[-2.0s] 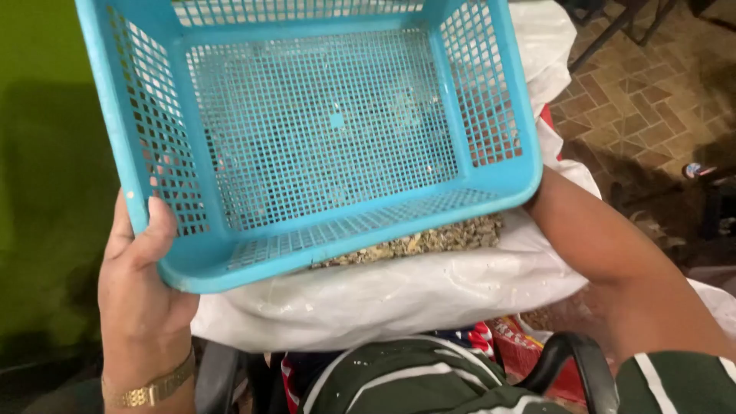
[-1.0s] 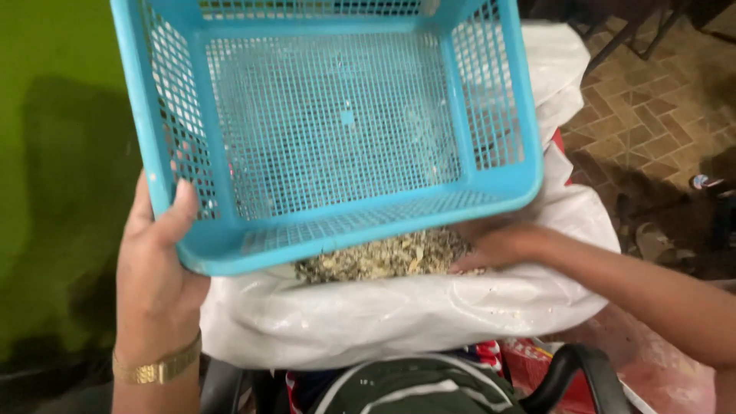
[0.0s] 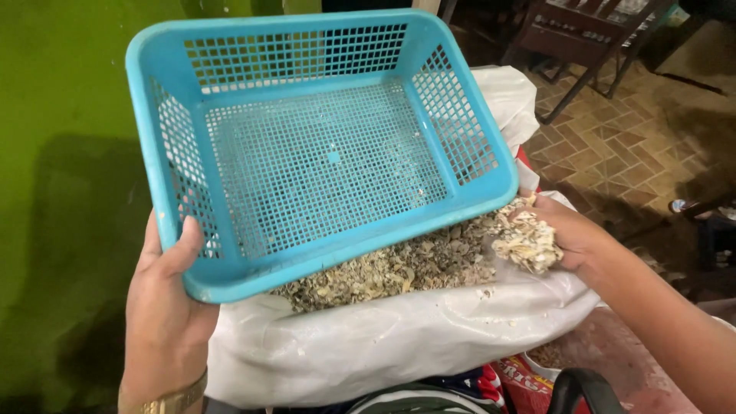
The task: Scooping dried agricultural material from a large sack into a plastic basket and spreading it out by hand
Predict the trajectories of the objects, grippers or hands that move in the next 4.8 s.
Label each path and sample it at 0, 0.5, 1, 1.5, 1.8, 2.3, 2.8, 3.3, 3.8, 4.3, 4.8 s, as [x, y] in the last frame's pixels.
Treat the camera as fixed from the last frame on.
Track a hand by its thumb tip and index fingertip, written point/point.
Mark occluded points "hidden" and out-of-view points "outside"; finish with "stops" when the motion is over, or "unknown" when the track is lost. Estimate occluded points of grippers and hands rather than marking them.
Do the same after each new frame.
blue plastic basket: [322, 155] [322, 158] [324, 168] [318, 159] [331, 153] [310, 155] [308, 160] [263, 158] [207, 152] [342, 173] [358, 184]
dried beige flakes: [523, 237] [550, 222] [488, 142] [334, 161] [346, 147] [331, 157] [339, 159] [307, 152] [258, 142] [359, 208] [343, 195]
dried beige flakes: hidden hidden hidden hidden hidden hidden hidden [435, 242] [493, 185] [350, 103] hidden
left hand: [199, 217]/[187, 177] [197, 228]/[185, 186] [205, 241]/[197, 202] [173, 224]/[170, 185] [160, 204]/[158, 158] [147, 212]/[151, 168] [166, 219]/[159, 176] [120, 225]/[114, 183] [24, 238]/[8, 190] [161, 231]/[169, 190] [193, 230]/[203, 186]
right hand: [503, 216]/[494, 204] [538, 192]/[526, 192] [483, 111]/[473, 104] [519, 252]/[493, 266] [422, 251]/[407, 239] [377, 313]/[343, 275] [422, 313]/[387, 264] [443, 262]/[433, 225] [491, 207]/[482, 182] [357, 118]/[358, 52] [499, 153]/[452, 149]

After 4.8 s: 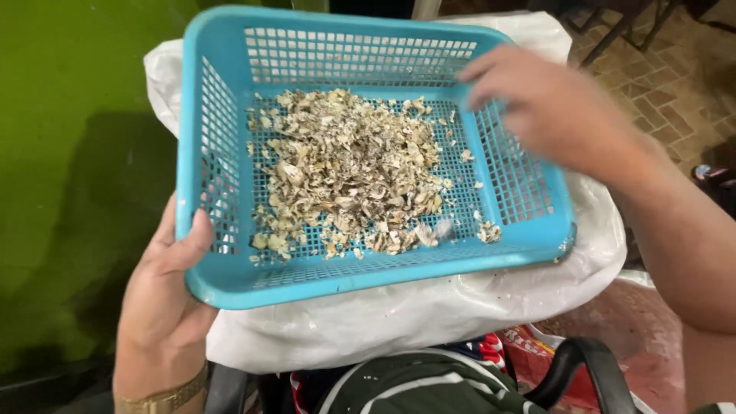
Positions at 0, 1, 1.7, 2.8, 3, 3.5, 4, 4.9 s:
blue plastic basket: [366, 161] [365, 161] [393, 143] [418, 159] [397, 156] [391, 157] [348, 166] [397, 168]
dried beige flakes: [351, 173] [366, 163] [410, 158] [421, 163] [397, 158] [386, 166] [350, 186] [373, 194]
left hand: [213, 213]/[220, 171] [219, 256]/[214, 172] [169, 241]/[164, 190] [203, 227]/[222, 174] [211, 262]/[186, 247] [235, 250]/[224, 201] [223, 262]/[227, 258] [269, 270]/[223, 212]
right hand: [510, 119]/[461, 119] [598, 140]/[578, 136] [613, 209]/[591, 171] [634, 167]/[608, 131] [622, 157]/[595, 121] [607, 165]/[597, 135] [573, 184]/[574, 138] [588, 178]/[593, 146]

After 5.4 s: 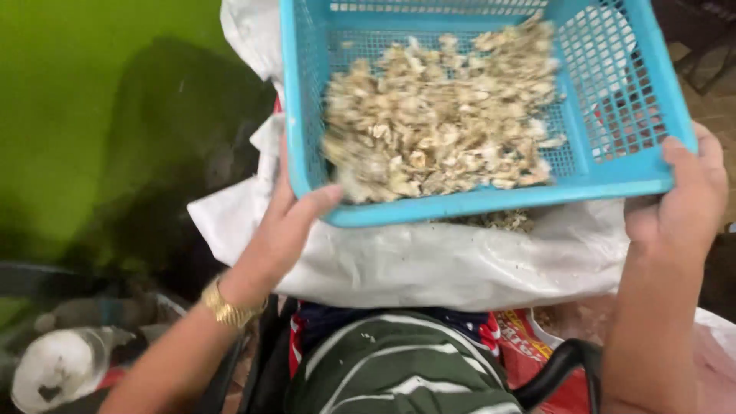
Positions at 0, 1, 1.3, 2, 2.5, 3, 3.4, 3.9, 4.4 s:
blue plastic basket: [471, 101] [432, 100] [460, 126] [453, 79] [545, 75] [508, 95] [483, 103] [440, 107] [390, 90]
dried beige flakes: [437, 118] [406, 116] [427, 106] [515, 75] [600, 57] [514, 99] [451, 110] [409, 110] [375, 108]
left hand: [308, 170]/[324, 170] [202, 102]/[196, 84] [263, 63]/[302, 154] [275, 65]/[274, 82] [327, 176]/[336, 124] [323, 175]/[338, 138] [333, 194]/[327, 136] [311, 218]/[303, 195] [264, 232]/[245, 193]
right hand: [659, 147]/[670, 125] [680, 139]/[663, 130] [685, 144]/[641, 147] [668, 153]/[648, 165] outside unknown

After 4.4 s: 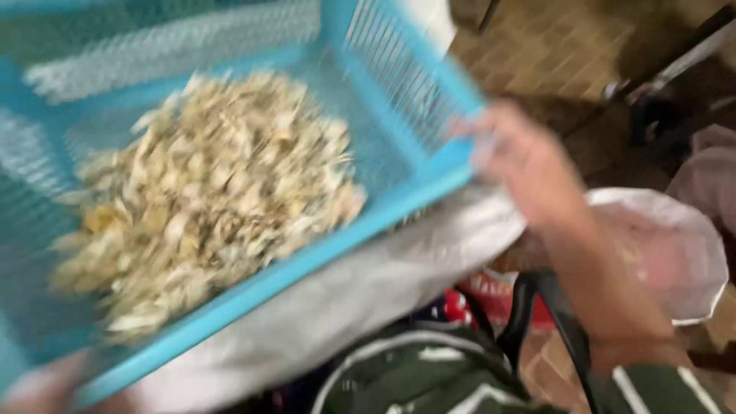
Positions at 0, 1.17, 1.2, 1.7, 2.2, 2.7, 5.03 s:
blue plastic basket: [219, 173] [273, 157] [251, 168] [271, 142] [318, 141] [318, 143] [325, 126]
dried beige flakes: [213, 198] [302, 172] [284, 184] [294, 167] [312, 164] [297, 164] [248, 182]
left hand: [166, 377]/[127, 343] [142, 322]/[155, 319] [131, 311]/[142, 325] [187, 293]/[191, 284] [200, 300]/[182, 262] [177, 289]/[144, 239] [134, 293]/[142, 224]
right hand: [460, 180]/[445, 155] [504, 175]/[493, 154] [503, 182]/[494, 158] [502, 140]/[505, 141] [523, 140]/[526, 139] [525, 139]/[520, 120] unknown

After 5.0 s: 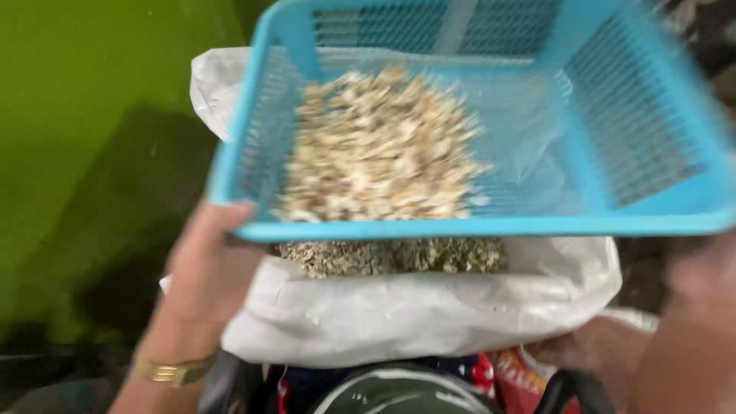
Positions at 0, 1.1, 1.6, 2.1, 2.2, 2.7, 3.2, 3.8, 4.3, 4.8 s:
blue plastic basket: [460, 127] [420, 122] [482, 142] [454, 141] [449, 130] [383, 165] [411, 148] [441, 152] [402, 156] [388, 147]
dried beige flakes: [377, 149] [449, 165] [492, 172] [439, 182] [413, 173] [404, 191] [416, 163] [435, 149] [396, 149] [387, 155]
left hand: [268, 199]/[282, 153] [215, 182]/[218, 108] [277, 246]/[281, 209] [263, 222]/[277, 194] [228, 197]/[227, 160] [182, 152]/[123, 145] [237, 172]/[256, 150] [298, 208]/[325, 192] [308, 209]/[323, 187] [309, 216]/[319, 178]

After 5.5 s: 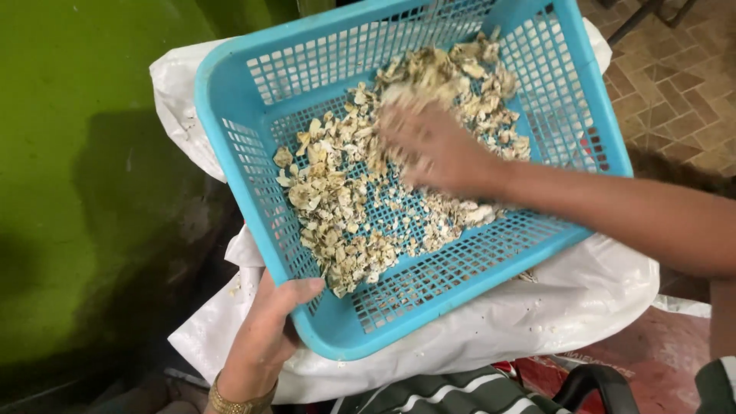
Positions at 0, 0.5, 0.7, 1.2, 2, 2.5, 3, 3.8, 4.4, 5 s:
blue plastic basket: [408, 167] [412, 166] [410, 167] [413, 165] [404, 172] [409, 180] [402, 175] [403, 179] [399, 182] [399, 184]
dried beige flakes: [391, 167] [398, 170] [399, 167] [400, 166] [407, 163] [404, 165] [397, 153] [398, 145] stops
left hand: [322, 279]/[325, 220] [324, 276]/[323, 219] [316, 276]/[318, 218] [314, 275]/[317, 216] [309, 276]/[308, 214] [304, 273]/[307, 212] [322, 272]/[310, 210] [318, 279]/[308, 212] stops
right hand: [403, 172]/[381, 126] [432, 125]/[447, 135] [433, 112]/[454, 124] [443, 128]/[424, 102] [498, 163]/[492, 116] [447, 249]/[451, 242] [369, 273]/[334, 282] [427, 199]/[385, 201] [440, 248]/[416, 252] [414, 223]/[433, 217]

